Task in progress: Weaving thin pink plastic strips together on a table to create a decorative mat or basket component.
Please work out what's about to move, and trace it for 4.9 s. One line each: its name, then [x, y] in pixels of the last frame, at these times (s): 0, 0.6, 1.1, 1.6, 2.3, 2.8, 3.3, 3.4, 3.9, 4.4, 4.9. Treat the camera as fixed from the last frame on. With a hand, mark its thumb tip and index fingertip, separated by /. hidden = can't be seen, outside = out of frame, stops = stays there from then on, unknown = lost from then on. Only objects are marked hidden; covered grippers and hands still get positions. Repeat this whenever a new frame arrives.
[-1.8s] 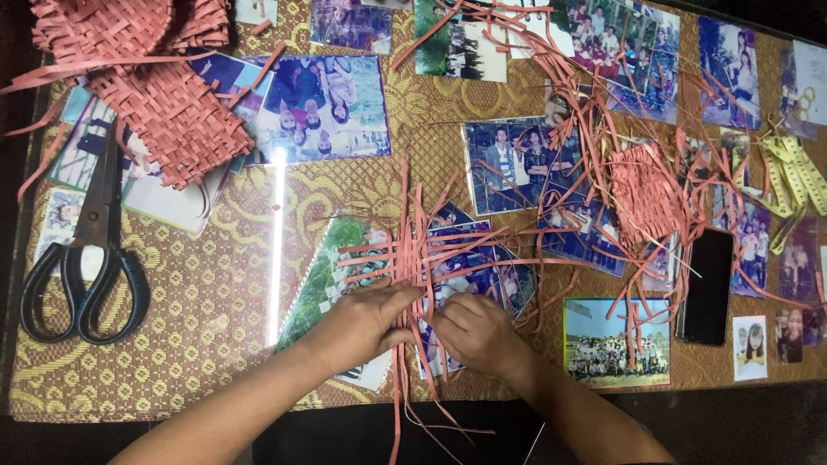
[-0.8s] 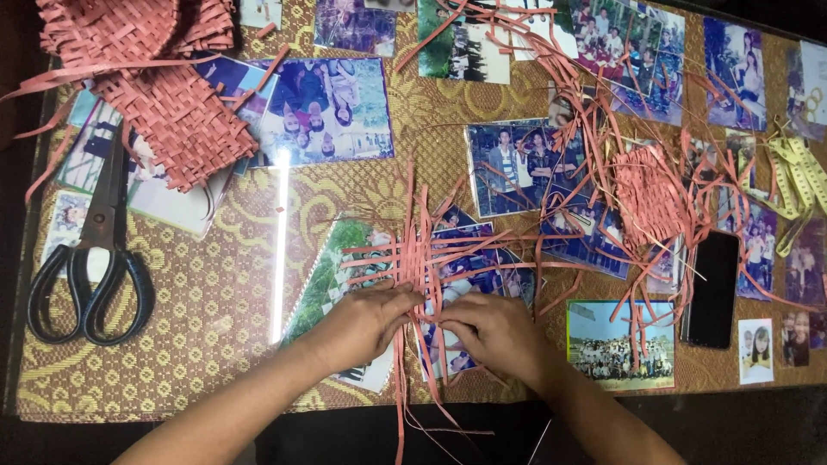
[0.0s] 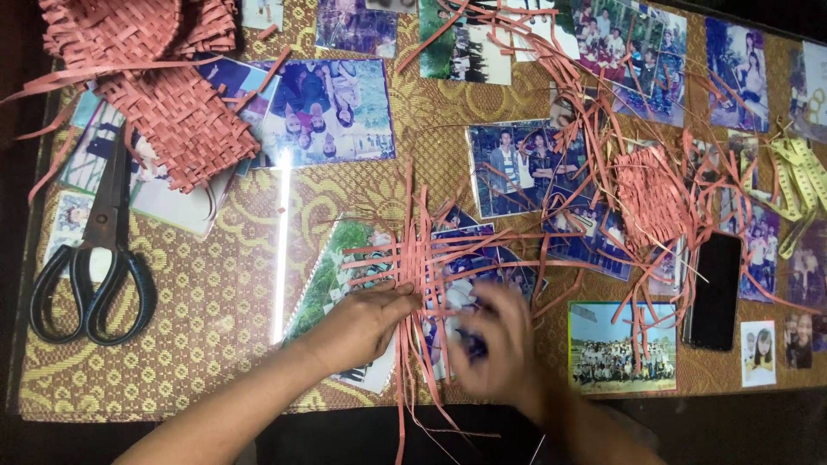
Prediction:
left hand: [403, 318]/[424, 307] [403, 326]/[420, 318] [406, 379]/[413, 370] [396, 359]/[407, 349] [408, 365]/[405, 345] [395, 351]/[416, 342] [402, 357]/[405, 354] [401, 355]/[405, 352] [399, 350]/[405, 337] [400, 329]/[403, 322] [391, 317]/[400, 310]
right hand: [444, 335]/[454, 317] [419, 333]/[414, 316] [424, 338]/[411, 315] [417, 336]/[411, 315] [419, 335]/[413, 313] [423, 337]/[412, 315] [421, 337]/[414, 317] [421, 335]/[415, 318] [418, 336]/[413, 313] [415, 336]/[412, 316] [418, 337]/[410, 320]

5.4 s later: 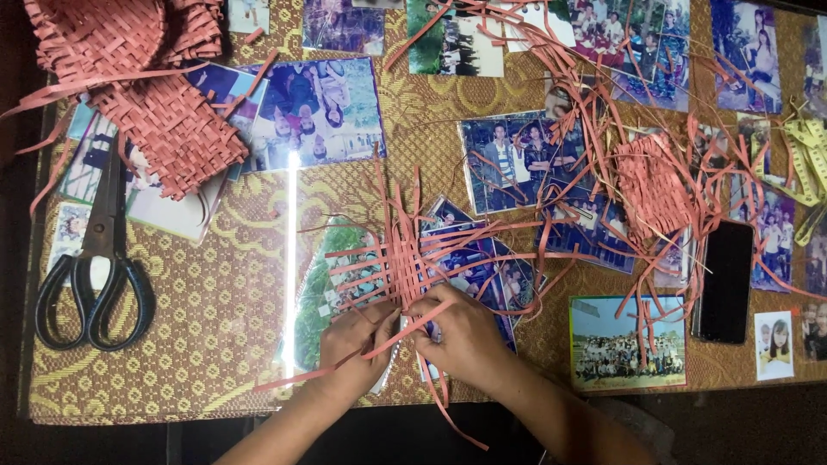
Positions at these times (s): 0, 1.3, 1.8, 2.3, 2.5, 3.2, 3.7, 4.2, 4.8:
left hand: [389, 316]/[397, 307] [406, 365]/[408, 336] [396, 353]/[403, 335] [391, 350]/[403, 335] [391, 350]/[403, 336] [400, 357]/[400, 335] [398, 369]/[402, 341] [395, 371]/[398, 341] [395, 364]/[399, 341]
right hand: [417, 332]/[410, 314] [413, 326]/[414, 307] [418, 319]/[421, 314] [430, 334]/[428, 327] [431, 339]/[422, 333] [422, 319]/[419, 320] [458, 316]/[453, 314] [438, 322]/[441, 320] [431, 318]/[456, 333]

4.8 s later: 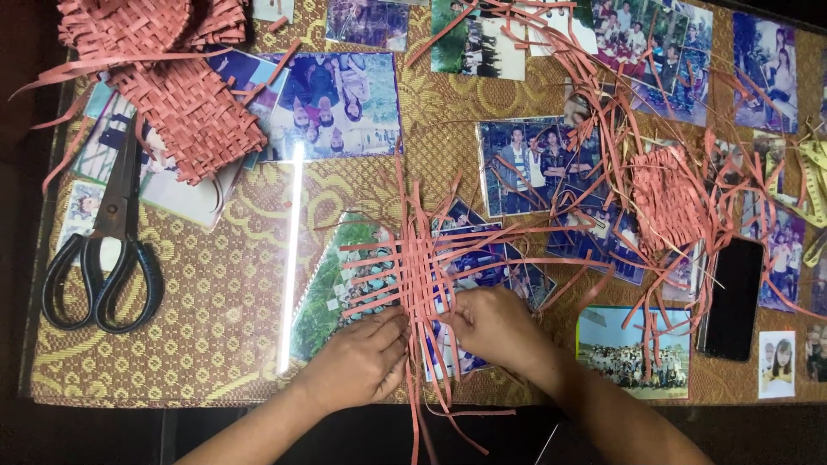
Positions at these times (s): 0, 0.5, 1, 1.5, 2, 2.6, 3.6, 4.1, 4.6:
left hand: [403, 361]/[407, 338] [402, 362]/[410, 336] [400, 363]/[409, 334] [402, 360]/[406, 337] [409, 357]/[412, 327] [402, 340]/[403, 328] [411, 337]/[419, 322] [404, 329]/[419, 321] [402, 328]/[423, 317]
right hand: [440, 318]/[465, 334] [438, 316]/[461, 324] [460, 333]/[466, 333] [452, 326]/[453, 326] [446, 322]/[450, 323] [445, 319]/[455, 325] [444, 320]/[455, 327] [474, 334]/[473, 329] [470, 316]/[455, 311]

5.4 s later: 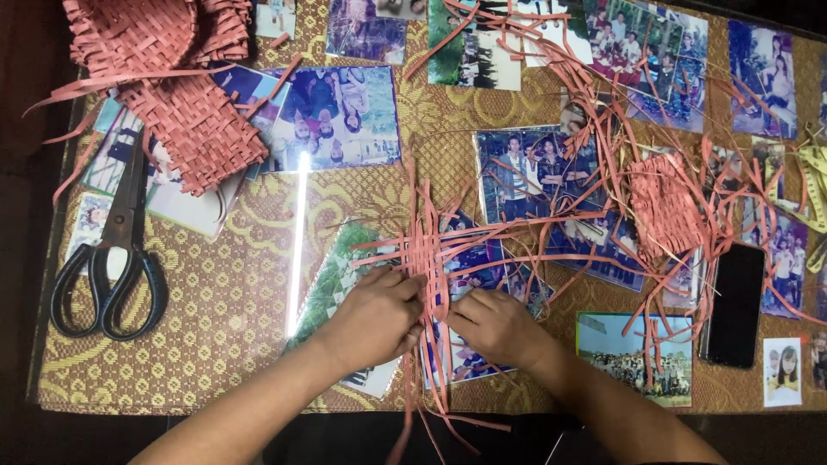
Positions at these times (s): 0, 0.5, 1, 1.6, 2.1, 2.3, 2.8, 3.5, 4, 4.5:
left hand: [423, 331]/[415, 316] [417, 320]/[419, 304] [422, 314]/[419, 309] [404, 317]/[419, 314] [401, 317]/[418, 314] [399, 320]/[414, 318] [397, 320]/[417, 318] [411, 320]/[423, 302] [405, 318]/[419, 304] [417, 315]/[420, 297]
right hand: [455, 312]/[449, 318] [445, 315]/[447, 319] [451, 307]/[450, 313] [469, 304]/[457, 303] [449, 305]/[458, 319] [438, 315]/[468, 317] [447, 307]/[485, 309] [442, 303]/[462, 316] [451, 300]/[454, 302] [415, 325]/[418, 300]

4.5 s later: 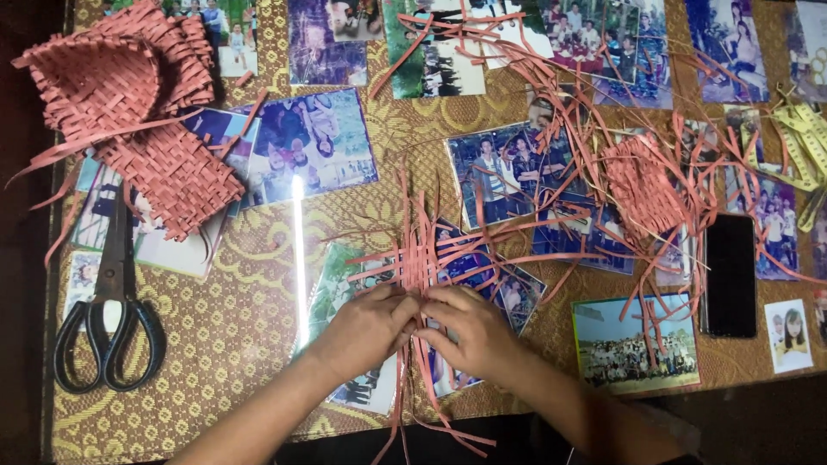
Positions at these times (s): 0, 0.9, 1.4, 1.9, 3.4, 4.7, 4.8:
left hand: [417, 325]/[418, 306] [379, 345]/[389, 338] [373, 336]/[375, 334] [380, 343]/[393, 323] [391, 341]/[424, 315] [410, 336]/[414, 331] [408, 336]/[411, 333]
right hand: [416, 335]/[416, 309] [410, 350]/[410, 313] [410, 356]/[409, 315] [413, 354]/[410, 314] [435, 335]/[421, 324] [426, 326]/[420, 322] [437, 338]/[431, 324]

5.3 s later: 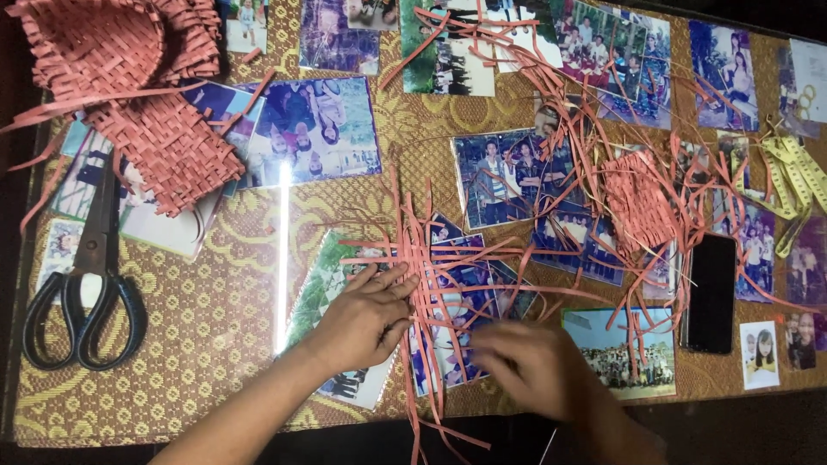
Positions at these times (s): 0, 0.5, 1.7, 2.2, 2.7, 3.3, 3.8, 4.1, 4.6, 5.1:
left hand: [406, 328]/[413, 324] [402, 329]/[424, 310] [405, 331]/[424, 318] [416, 325]/[420, 317] [417, 324]/[421, 316] [414, 325]/[419, 313] [412, 321]/[421, 310] stops
right hand: [477, 363]/[471, 359] [464, 333]/[444, 323] [460, 318]/[452, 306] [458, 310]/[456, 316] [457, 317]/[458, 322] [451, 311]/[458, 325] [456, 308]/[455, 321] [451, 312]/[455, 324] [446, 310]/[450, 325] [448, 313]/[444, 311]

